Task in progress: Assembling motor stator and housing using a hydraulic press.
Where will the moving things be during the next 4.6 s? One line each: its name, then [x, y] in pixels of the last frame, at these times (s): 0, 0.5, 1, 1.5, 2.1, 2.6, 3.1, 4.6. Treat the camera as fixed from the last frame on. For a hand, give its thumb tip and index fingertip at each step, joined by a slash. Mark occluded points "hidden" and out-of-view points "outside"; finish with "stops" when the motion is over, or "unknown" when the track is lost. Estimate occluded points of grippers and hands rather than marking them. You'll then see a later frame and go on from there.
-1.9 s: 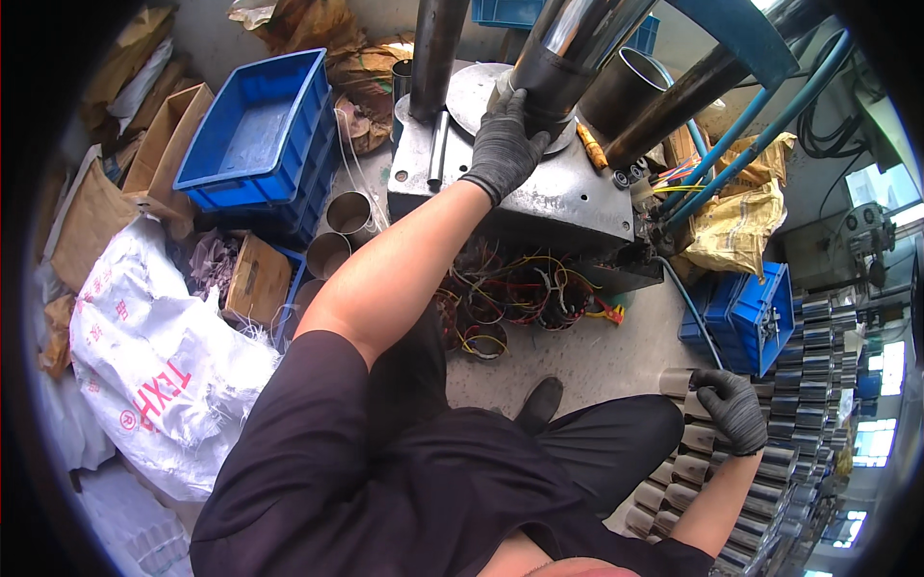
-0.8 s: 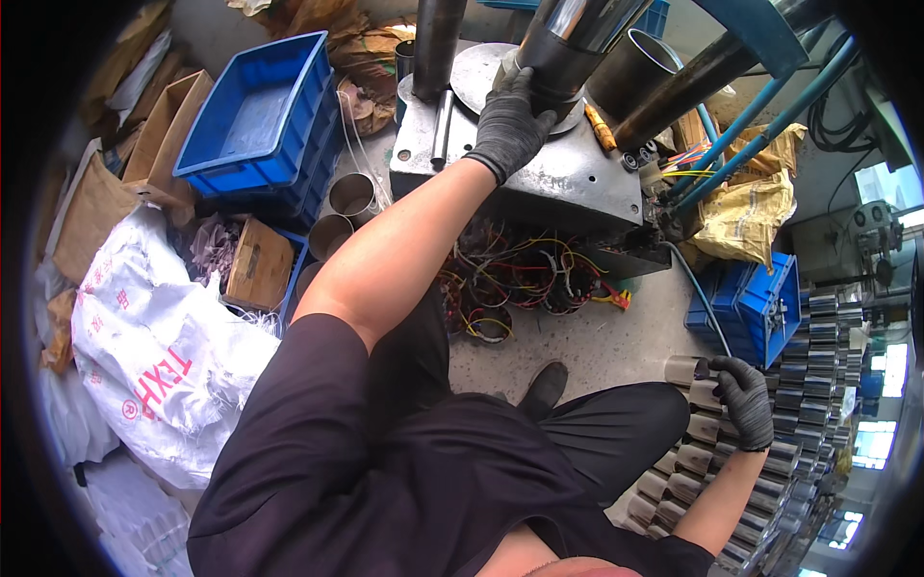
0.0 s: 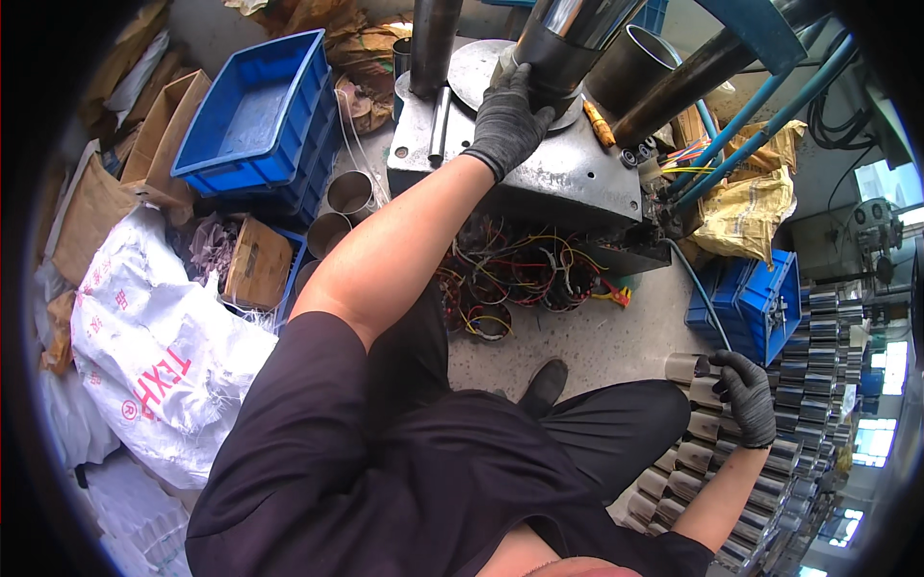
press lever with ball knob: [702, 296] [702, 295] [702, 300] [706, 289] [749, 252] [745, 235] [747, 239] [717, 288]
left hand: [545, 109]/[520, 65] [546, 108]/[521, 64] [545, 110]/[521, 66] [544, 108]/[521, 65] [550, 164]/[539, 158] [569, 164]/[573, 140] [575, 141]/[575, 103] [602, 301]/[625, 284]
right hand: [722, 373]/[715, 361] [724, 371]/[716, 358] [719, 376]/[709, 366] [740, 355]/[734, 341] [834, 217]/[834, 220] [825, 199]/[827, 205] [817, 201]/[819, 201] [754, 321]/[759, 312]

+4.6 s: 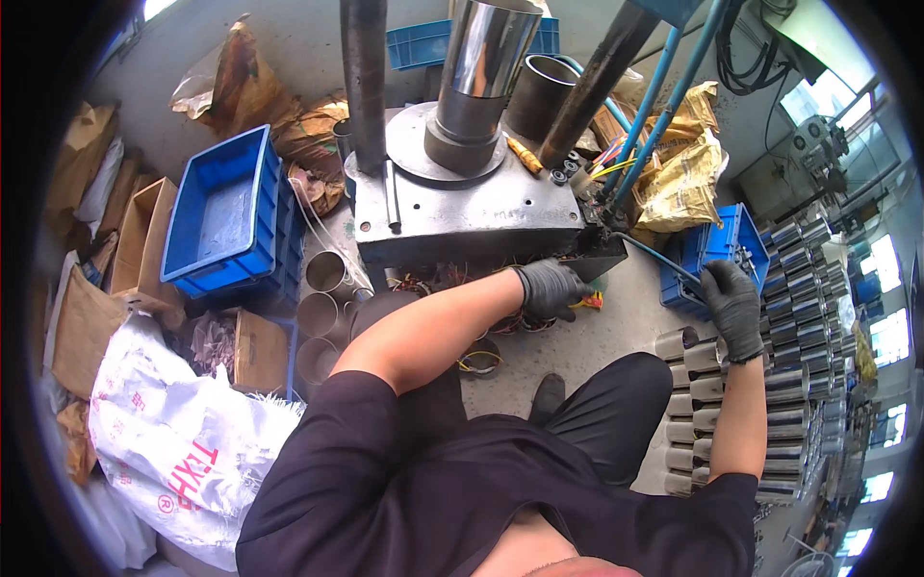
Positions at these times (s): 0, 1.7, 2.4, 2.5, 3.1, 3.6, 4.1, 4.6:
shiny steel motor housing tube: [488, 48] [558, 262] [528, 236] [517, 236] [517, 253] [558, 255] [535, 258] [535, 256]
dark steel cylindrical mandrel: [468, 113] [514, 183] [493, 180] [480, 180] [464, 185] [502, 169] [493, 194] [491, 192]
press lever with ball knob: [664, 261] [689, 276] stops
left hand: [568, 307]/[584, 286] [492, 154]/[490, 134] [514, 157]/[506, 149] [509, 153]/[499, 146] [446, 156]/[448, 161] [462, 130]/[467, 123] [509, 154]/[489, 150] [493, 145]/[469, 153]
right hand: [705, 277]/[706, 267] [535, 292]/[541, 278] [538, 264]/[529, 264] [532, 265]/[524, 268] [585, 257]/[550, 236] [582, 298]/[567, 264] [579, 269]/[560, 246] [547, 289]/[539, 267]

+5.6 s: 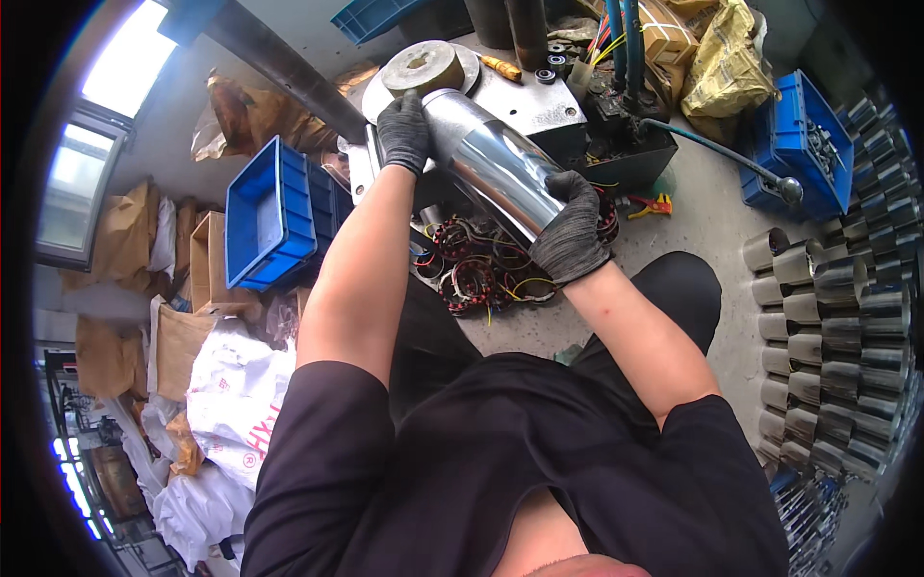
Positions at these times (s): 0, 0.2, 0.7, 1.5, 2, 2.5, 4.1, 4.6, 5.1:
shiny steel motor housing tube: [508, 180] [499, 180] [504, 171] [494, 165] [526, 191] [555, 203] [709, 362] [745, 414] [722, 411]
dark steel cylindrical mandrel: [453, 124] [440, 122] [424, 105] [444, 115] [461, 124] [480, 135] [444, 127] [498, 140] [386, 105]
left hand: [413, 92]/[420, 104] [402, 102]/[416, 107] [367, 94]/[392, 83] [450, 82]/[429, 74] [448, 77]/[430, 72] [463, 71]/[445, 69] [442, 62]/[429, 70] [505, 80]/[486, 92] [395, 38]/[377, 52]
right hand: [557, 175]/[524, 161] [566, 168]/[519, 154] [542, 181]/[514, 160] [511, 187]/[498, 185] [544, 219]/[532, 217] [565, 246]/[560, 223] [730, 377]/[736, 388] [739, 422]/[739, 419] [733, 419]/[735, 417]

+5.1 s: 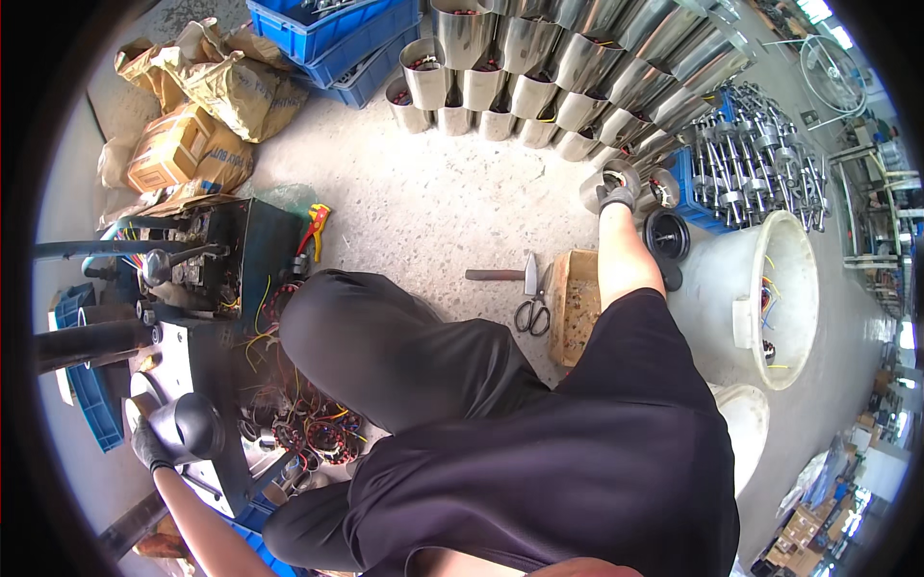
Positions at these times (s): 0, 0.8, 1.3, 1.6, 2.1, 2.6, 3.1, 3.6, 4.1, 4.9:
shiny steel motor housing tube: [606, 188] [633, 184] hidden hidden hidden hidden hidden hidden hidden hidden
dark steel cylindrical mandrel: [185, 428] [205, 397] [195, 390] [190, 371] [157, 396] [132, 411] [143, 442] [160, 399] [145, 424] [141, 412]
left hand: [138, 409]/[147, 418] [161, 388]/[165, 389] [176, 443]/[175, 438] [185, 419]/[190, 397] [175, 418]/[176, 400] [158, 433]/[153, 414] [165, 474]/[160, 462] [222, 531]/[200, 536] [204, 573]/outside [195, 576]/outside
right hand: [620, 180]/[620, 176] [459, 172]/[460, 152] [263, 416]/[228, 390] [228, 398]/[207, 377] [190, 424]/[170, 418] [124, 400]/[122, 396] [122, 437]/[119, 418] [132, 398]/[125, 378] [131, 436]/[120, 423] [117, 421]/[109, 404]

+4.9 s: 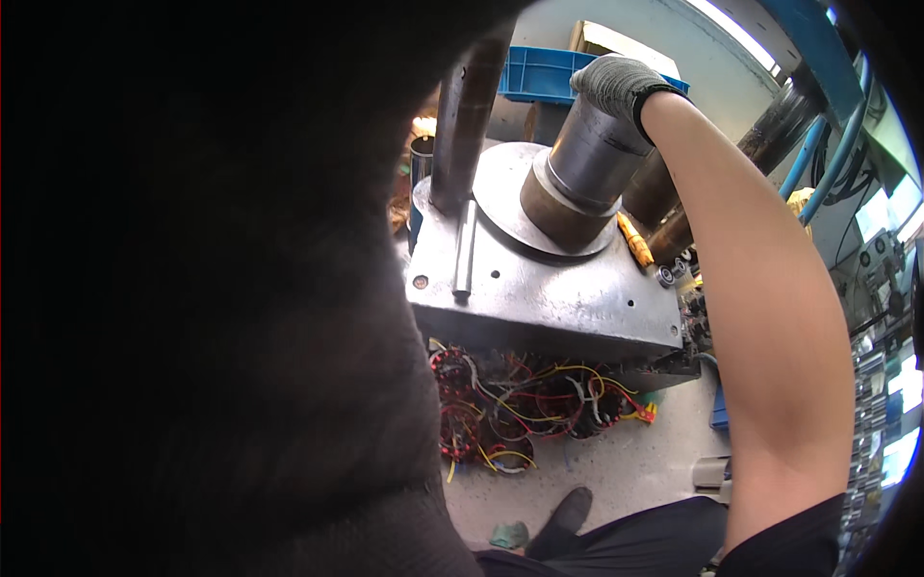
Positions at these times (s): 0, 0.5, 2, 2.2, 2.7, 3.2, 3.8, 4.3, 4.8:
stator ring with red coils and wires: hidden hidden [611, 436] [684, 370] [680, 325] [706, 357] [681, 356] [680, 366] [669, 368]
left hand: [566, 177]/[293, 14] [590, 240]/[534, 51] [666, 340]/[678, 299] [656, 335]/[644, 298] [666, 333]/[655, 302] [700, 359]/[695, 303] [645, 296]/[659, 332] [652, 345]/[661, 371] [649, 341]/[665, 354]
right hand: [607, 90]/[622, 89] [624, 226]/[633, 194] [617, 470]/[624, 439] [671, 421]/[681, 392] [681, 387]/[705, 362] [687, 396]/[718, 336] [717, 382]/[696, 342] [688, 377]/[703, 333] [669, 383]/[674, 355]

